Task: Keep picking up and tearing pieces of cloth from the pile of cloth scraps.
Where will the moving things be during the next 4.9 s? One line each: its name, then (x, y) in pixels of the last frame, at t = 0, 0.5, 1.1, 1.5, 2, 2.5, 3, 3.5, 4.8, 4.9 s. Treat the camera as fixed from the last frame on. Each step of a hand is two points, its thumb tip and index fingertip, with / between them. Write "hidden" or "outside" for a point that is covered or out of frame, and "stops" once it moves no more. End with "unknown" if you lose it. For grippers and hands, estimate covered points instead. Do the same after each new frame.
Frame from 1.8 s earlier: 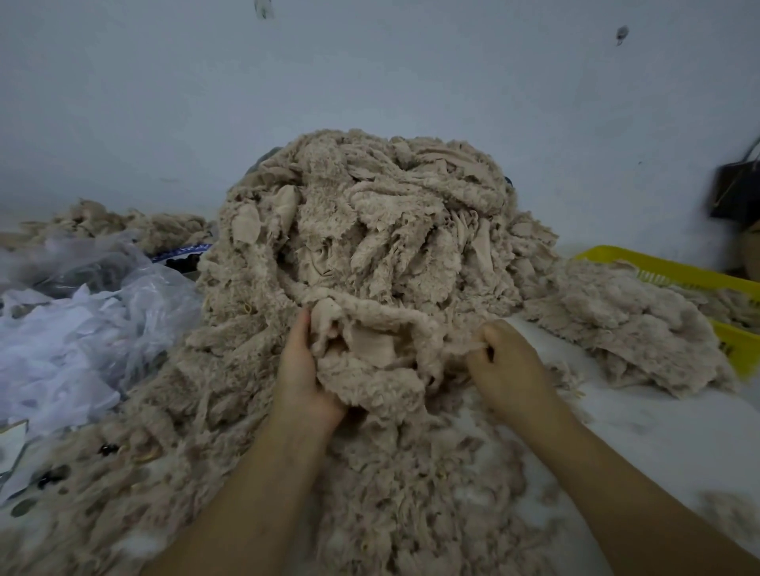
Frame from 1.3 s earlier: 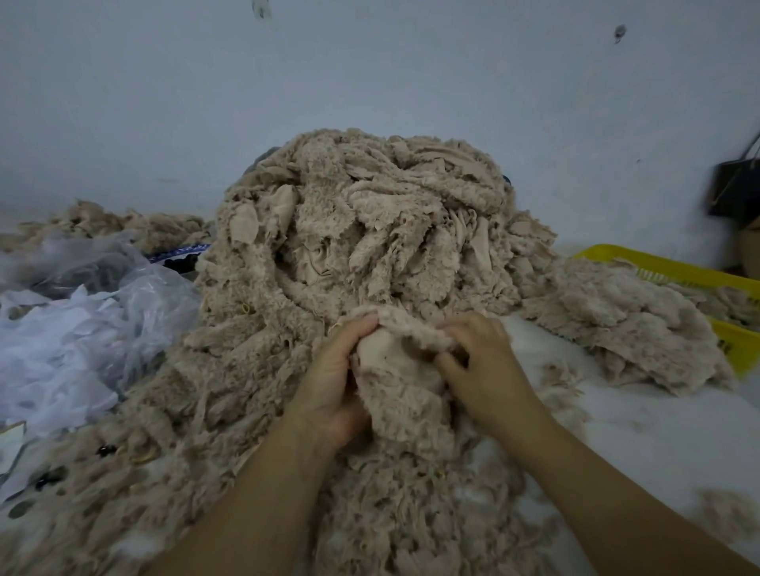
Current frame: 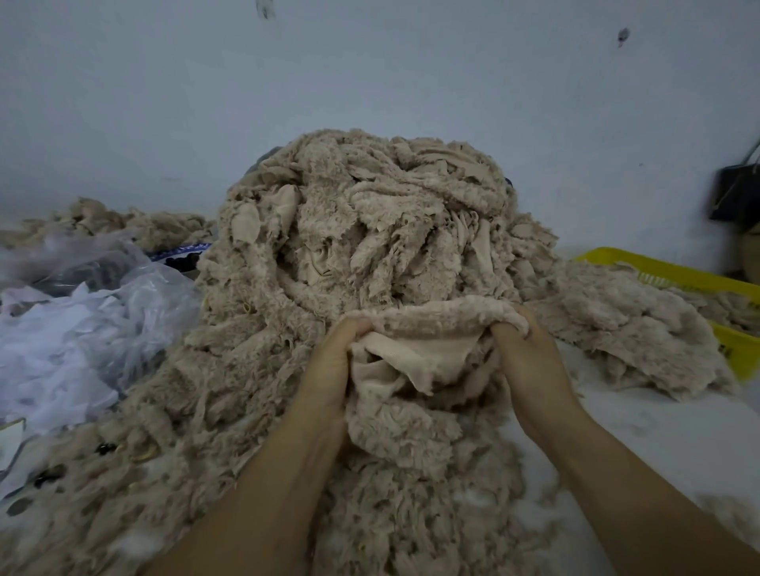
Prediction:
beige cloth scrap: (418, 374) (426, 374) (391, 376) (382, 373) (399, 382) (433, 403) (374, 368) (404, 337) (406, 355) (410, 357)
left hand: (383, 324)/(379, 340) (371, 311)/(371, 330) (328, 302)/(367, 312) (323, 305)/(364, 317) (401, 325)/(414, 329) (421, 336)/(441, 342) (312, 313)/(360, 311) (316, 303)/(352, 293) (403, 341)/(406, 355) (405, 348)/(407, 369)
right hand: (488, 316)/(475, 315) (507, 332)/(518, 353) (496, 308)/(508, 281) (431, 332)/(435, 368) (413, 337)/(416, 315) (518, 305)/(497, 323) (370, 418)/(388, 416) (479, 308)/(446, 310) (433, 330)/(432, 311) (435, 343)/(430, 301)

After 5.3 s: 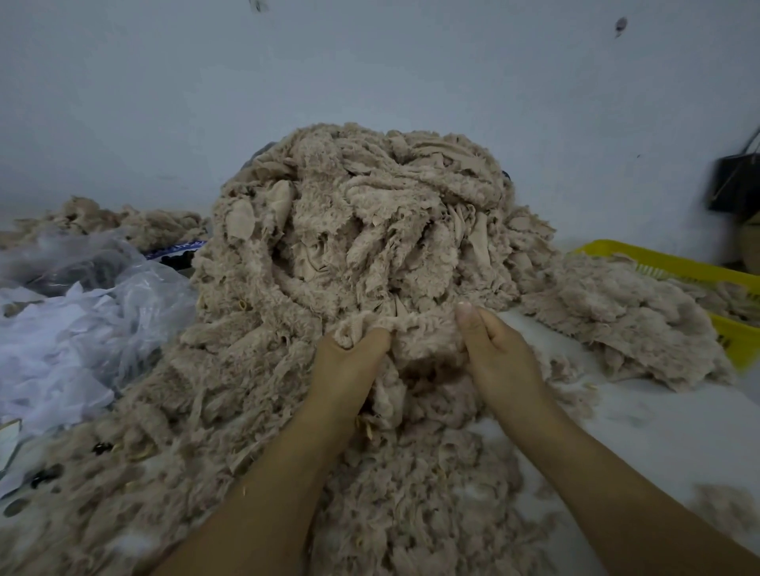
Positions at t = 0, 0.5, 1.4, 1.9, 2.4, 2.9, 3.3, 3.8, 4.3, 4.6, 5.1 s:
beige cloth scrap: (401, 350) (344, 337) (576, 257) (628, 312) stops
beige cloth scrap: hidden hidden hidden (427, 368) (429, 336) (442, 329) (449, 339) (407, 320) (384, 310) (390, 310) (423, 324)
left hand: (380, 339)/(375, 364) (336, 316)/(345, 328) (413, 321)/(426, 334) (405, 362)/(405, 371) (450, 347)/(442, 349) (344, 294)/(348, 350) (405, 315)/(422, 384) (379, 310)/(401, 325) (321, 301)/(340, 294) (320, 305)/(336, 303) (442, 331)/(423, 315)
right hand: (462, 304)/(465, 349) (505, 290)/(497, 337) (579, 261)/(534, 260) (450, 354)/(453, 366) (441, 321)/(434, 324) (505, 307)/(501, 323) (484, 295)/(471, 313) (473, 294)/(448, 308) (452, 324)/(449, 323) (497, 317)/(477, 315) (456, 307)/(448, 339)

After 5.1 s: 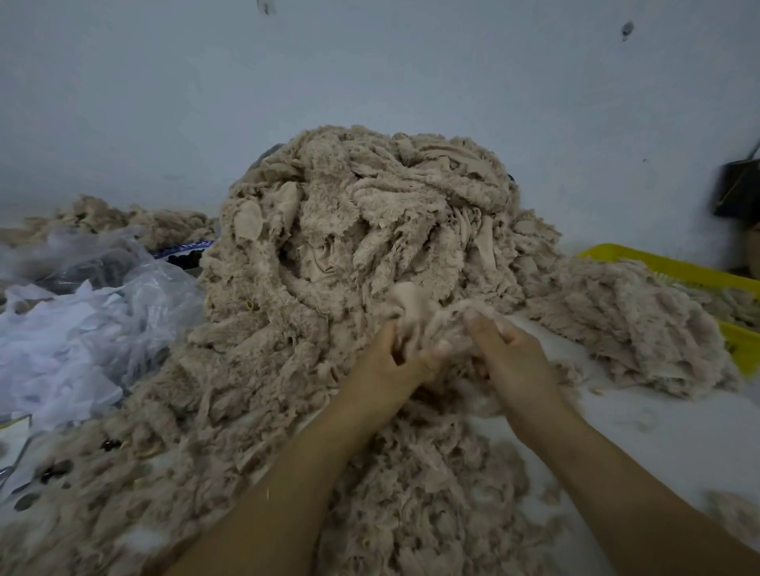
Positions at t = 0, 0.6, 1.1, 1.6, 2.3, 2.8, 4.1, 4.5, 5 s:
beige cloth scrap: (430, 327) (368, 299) (438, 336) (430, 342) (411, 332) (628, 261) (630, 298) stops
beige cloth scrap: hidden hidden hidden hidden hidden hidden (415, 328) (427, 329) (434, 333)
left hand: (449, 334)/(429, 318) (363, 305)/(377, 293) (424, 321)/(433, 319) (402, 316)/(421, 322) (375, 303)/(399, 294) (379, 311)/(405, 324) (431, 339)/(428, 368) (356, 316)/(368, 343) (345, 306)/(345, 303)
right hand: (463, 310)/(454, 341) (517, 285)/(486, 347) (448, 334)/(471, 364) (468, 309)/(451, 335) (471, 300)/(443, 355) (598, 268)/(536, 266) (438, 321)/(415, 350) (506, 310)/(505, 328) (476, 320)/(491, 343)

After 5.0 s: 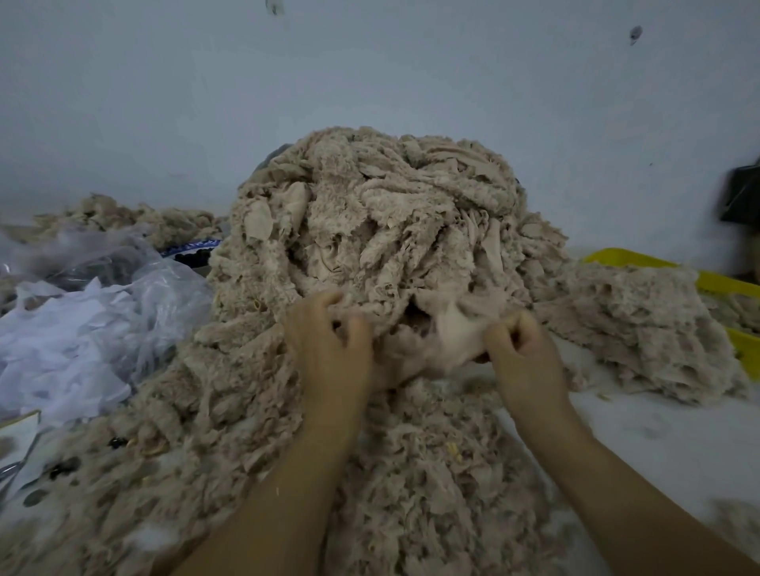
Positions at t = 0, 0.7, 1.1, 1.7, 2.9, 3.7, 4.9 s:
beige cloth scrap: (442, 336) (420, 345) (397, 338) (411, 353) (432, 341) (449, 344) (437, 345)
left hand: (353, 307)/(353, 304) (409, 325)/(426, 332) (347, 316)/(373, 312) (423, 326)/(433, 349) (438, 346)/(421, 375) (340, 314)/(358, 339) (383, 341)/(388, 351)
right hand: (485, 323)/(499, 347) (428, 341)/(447, 376) (409, 352)/(436, 384) (402, 381)/(432, 401) (434, 341)/(440, 362) (534, 314)/(550, 348) (431, 341)/(434, 368)

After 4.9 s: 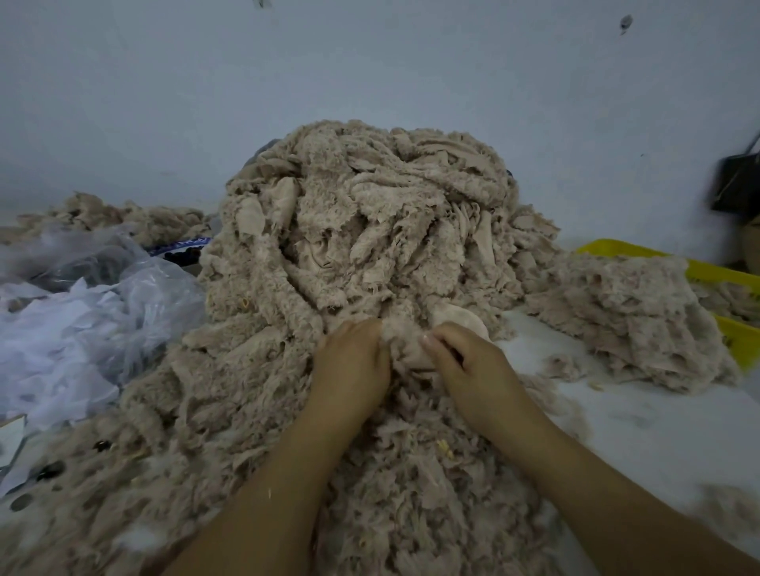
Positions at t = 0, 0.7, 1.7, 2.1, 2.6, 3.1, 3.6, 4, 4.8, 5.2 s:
beige cloth scrap: (427, 338) (451, 321) (430, 368) (428, 353) (425, 350) (406, 315) (433, 330) (525, 299) hidden hidden
stack of beige cloth scraps: (634, 323) (634, 323) (634, 323) (634, 323) (634, 323) (634, 323) (634, 323) (634, 323) (689, 305) hidden
beige cloth scrap: hidden hidden hidden hidden (298, 371) (298, 371) (298, 371) (298, 371) (412, 337) (433, 323)
left hand: (375, 335)/(380, 345) (383, 315)/(394, 283) (410, 333)/(390, 368) (342, 317)/(348, 351) (417, 326)/(408, 358) (323, 296)/(344, 295) (404, 324)/(411, 318) (400, 319)/(415, 311) (507, 326)/(519, 331) (466, 296)/(484, 294)
right hand: (422, 334)/(425, 361) (523, 285)/(517, 326) (441, 319)/(446, 346) (454, 308)/(444, 341) (439, 318)/(426, 338) (494, 311)/(499, 333) (459, 305)/(436, 311) (512, 290)/(509, 302) (593, 275)/(575, 279) (481, 296)/(467, 304)

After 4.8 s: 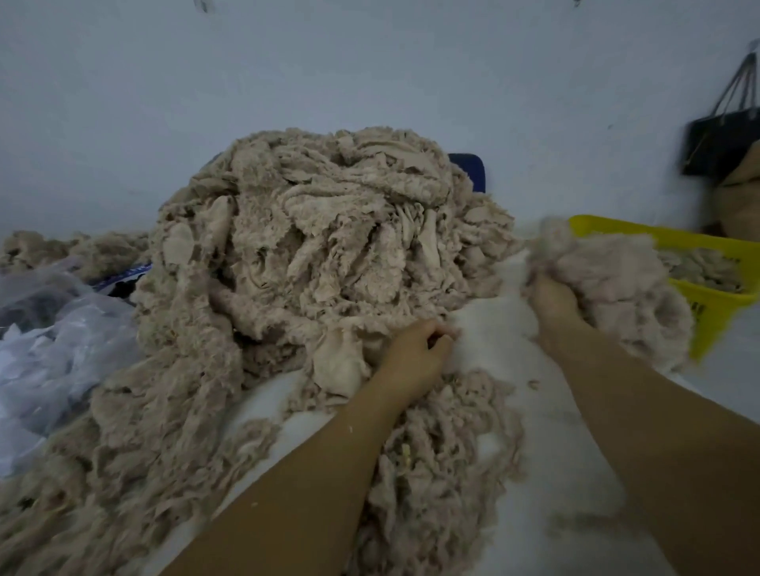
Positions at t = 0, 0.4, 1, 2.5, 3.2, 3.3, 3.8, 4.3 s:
beige cloth scrap: (344, 354) (367, 337) (352, 353) (362, 359) (315, 368) (324, 370) (368, 357) (324, 365)
left hand: (446, 330)/(459, 334) (401, 305)/(417, 302) (287, 340)/(300, 355) (300, 320)/(329, 332) (251, 319)/(287, 318) (248, 314)/(279, 317) (394, 363)/(381, 320) (242, 323)/(254, 318)
right hand: (532, 268)/(518, 272) (420, 301)/(411, 310) (426, 311)/(423, 317) (424, 286)/(405, 303) (414, 330)/(411, 344) (445, 319)/(426, 318) (406, 328)/(381, 328) (428, 306)/(420, 322)

